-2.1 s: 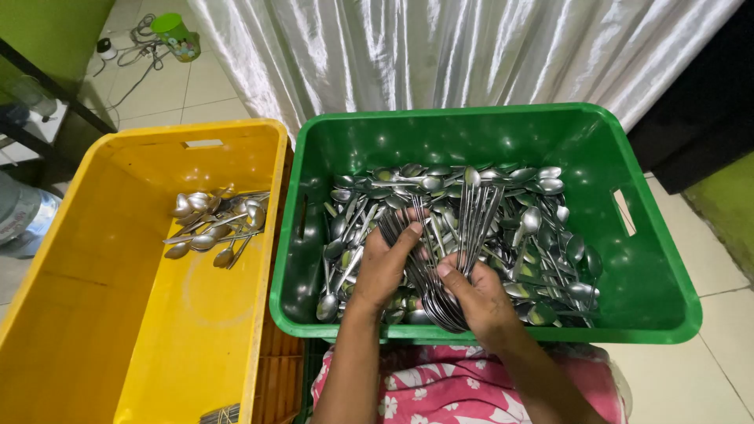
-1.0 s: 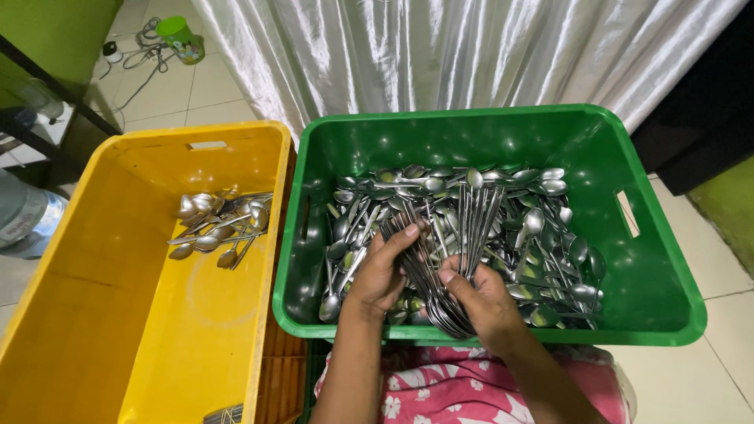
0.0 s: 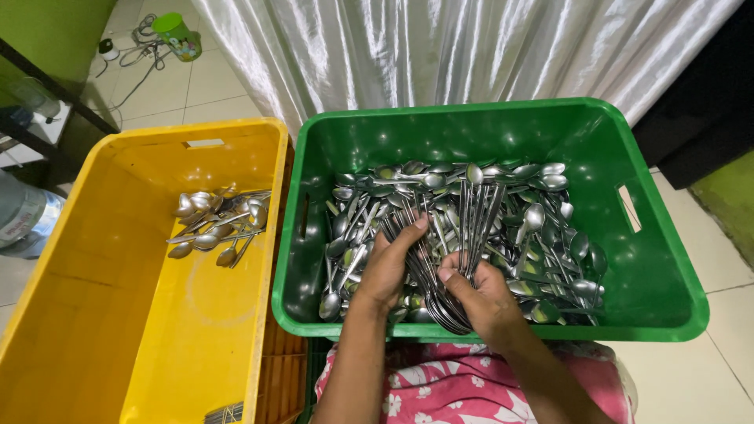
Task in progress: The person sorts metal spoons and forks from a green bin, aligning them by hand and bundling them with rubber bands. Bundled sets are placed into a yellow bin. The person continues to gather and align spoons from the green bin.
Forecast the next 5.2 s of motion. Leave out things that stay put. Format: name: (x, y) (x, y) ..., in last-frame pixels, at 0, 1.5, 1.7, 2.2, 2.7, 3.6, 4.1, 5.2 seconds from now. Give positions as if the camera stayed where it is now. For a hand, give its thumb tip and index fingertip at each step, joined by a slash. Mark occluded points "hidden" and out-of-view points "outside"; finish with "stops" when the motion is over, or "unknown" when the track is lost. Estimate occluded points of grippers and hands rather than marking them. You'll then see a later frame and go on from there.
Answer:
left hand: (423, 224)/(429, 222) (440, 237)/(441, 229) (439, 237)/(439, 237) (431, 237)/(431, 216) (425, 234)/(424, 223) (426, 241)/(425, 218) (431, 240)/(426, 217) (421, 227)/(424, 208)
right hand: (445, 277)/(439, 274) (442, 279)/(429, 284) (449, 271)/(428, 286) (450, 269)/(435, 270) (451, 268)/(444, 266) (451, 271)/(444, 266) (450, 271)/(444, 268) (439, 276)/(430, 269)

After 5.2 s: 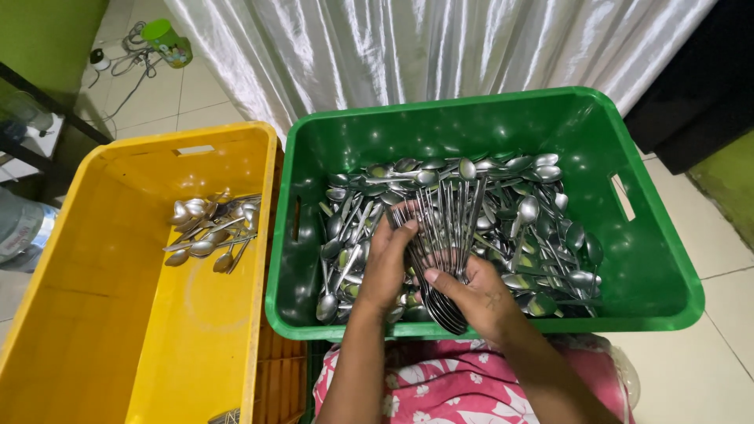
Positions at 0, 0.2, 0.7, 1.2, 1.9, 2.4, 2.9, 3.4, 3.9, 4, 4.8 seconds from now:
bunch of metal spoons: (442, 253) (442, 253) (445, 252) (445, 253) (446, 252) (452, 243) stops
left hand: (411, 225)/(415, 205) (412, 236)/(418, 206) (413, 233)/(417, 215) (413, 231)/(419, 217) (412, 225)/(418, 211) (427, 241)/(422, 229) (423, 238)/(420, 226) (425, 252)/(423, 209) (429, 251)/(422, 211) (429, 250)/(422, 210) (430, 242)/(420, 215)
right hand: (431, 274)/(423, 266) (434, 271)/(425, 267) (436, 271)/(428, 272) (434, 269)/(424, 271) (436, 265)/(426, 264) (446, 260)/(438, 257) (449, 263)/(442, 258) (446, 259)/(439, 255) (442, 255)/(436, 260) (446, 254)/(442, 261) (436, 269)/(436, 263)

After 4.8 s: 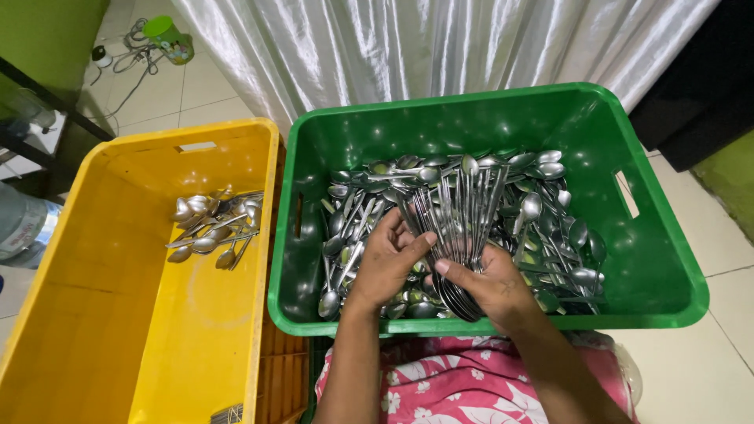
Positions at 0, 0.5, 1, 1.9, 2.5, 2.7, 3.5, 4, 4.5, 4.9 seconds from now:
bunch of metal spoons: (455, 241) (455, 245) (455, 248) (458, 251) (436, 262) (436, 260) (439, 259) (435, 267) (426, 266) (408, 261)
left hand: (433, 239)/(423, 212) (427, 233)/(427, 221) (431, 238)/(422, 232) (444, 231)/(449, 266) (441, 237)/(454, 248) (440, 235)/(443, 248) (441, 236)/(441, 245) (428, 227)/(443, 221) (423, 222)/(434, 219) (405, 215)/(413, 221)
right hand: (439, 267)/(438, 260) (423, 261)/(432, 272) (430, 270)/(428, 273) (445, 267)/(437, 273) (437, 273)/(421, 295) (438, 271)/(423, 292) (442, 273)/(431, 294) (425, 302)/(416, 303) (424, 296)/(412, 282) (417, 333)/(413, 305)

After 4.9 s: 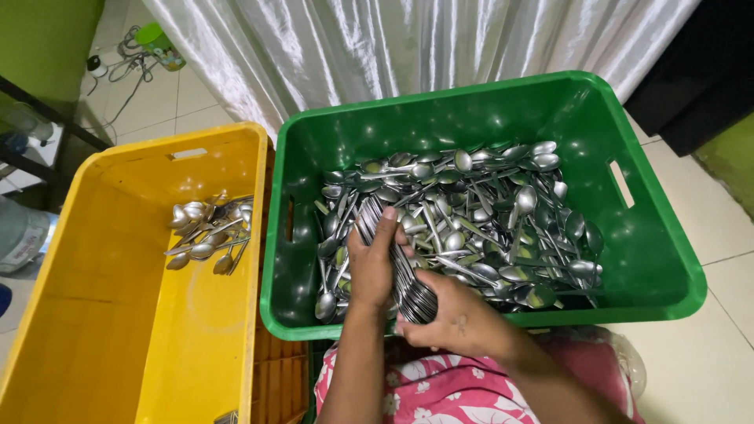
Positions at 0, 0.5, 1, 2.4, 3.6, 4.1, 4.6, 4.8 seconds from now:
bunch of metal spoons: (395, 260) (410, 236) (392, 240) (416, 229) (406, 237) (414, 239) (428, 245) (427, 245)
left hand: (389, 214)/(398, 220) (430, 230)/(434, 268) (415, 232)/(416, 261) (417, 226)/(447, 217) (404, 219)/(434, 240) (417, 227)/(432, 239) (428, 232)/(449, 241) (429, 232)/(450, 240)
right hand: (406, 332)/(402, 304) (420, 307)/(410, 284) (428, 271)/(410, 288) (457, 252)/(429, 245) (435, 269)/(415, 254) (443, 270)/(430, 242) (423, 299)/(410, 287) (436, 283)/(409, 282)

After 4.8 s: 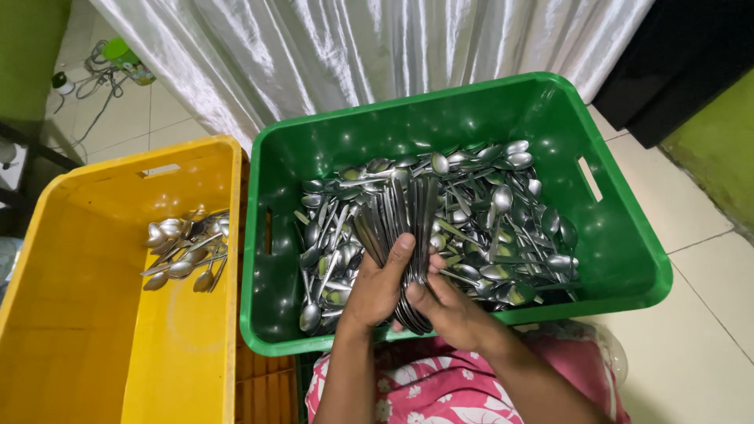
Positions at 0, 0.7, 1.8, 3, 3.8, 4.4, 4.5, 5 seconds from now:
bunch of metal spoons: (405, 250) (408, 248) (398, 245) (397, 249) (410, 241) (417, 235) stops
left hand: (407, 238)/(429, 244) (420, 241)/(432, 237) (408, 231)/(410, 236) (407, 226)/(416, 232) (370, 220)/(392, 202) (396, 222)/(385, 214) (396, 225)/(388, 219) (388, 228)/(390, 215)
right hand: (415, 288)/(390, 288) (430, 257)/(397, 281) (417, 264)/(409, 281) (395, 318)/(396, 303) (394, 311)/(397, 292) (393, 293)/(402, 284) (394, 294)/(404, 286) (398, 294)/(393, 274)

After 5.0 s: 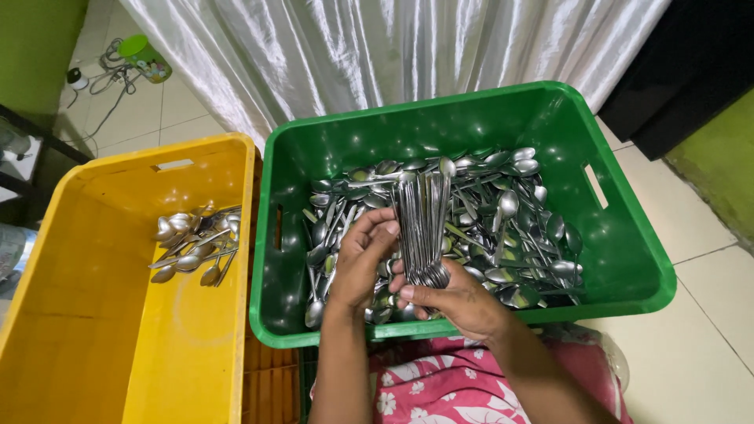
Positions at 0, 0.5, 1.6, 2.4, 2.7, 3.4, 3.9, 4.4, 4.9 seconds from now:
bunch of metal spoons: (422, 234) (417, 236) (406, 245) (375, 256) (377, 257) (405, 231) (412, 230) (462, 259) (475, 243)
left hand: (394, 226)/(396, 214) (394, 225)/(386, 218) (417, 240)/(433, 230) (389, 235)/(391, 228) (387, 235)/(393, 230) (433, 254)/(441, 240) (429, 243)/(431, 258) (466, 288)/(457, 313) (481, 296)/(472, 298)
right hand: (402, 291)/(398, 271) (403, 294)/(402, 283) (400, 301)/(399, 306) (408, 282)/(386, 288) (408, 285)/(386, 295) (429, 267)/(412, 276) (432, 268)/(411, 255) (442, 257)/(426, 245) (461, 230)/(446, 222)

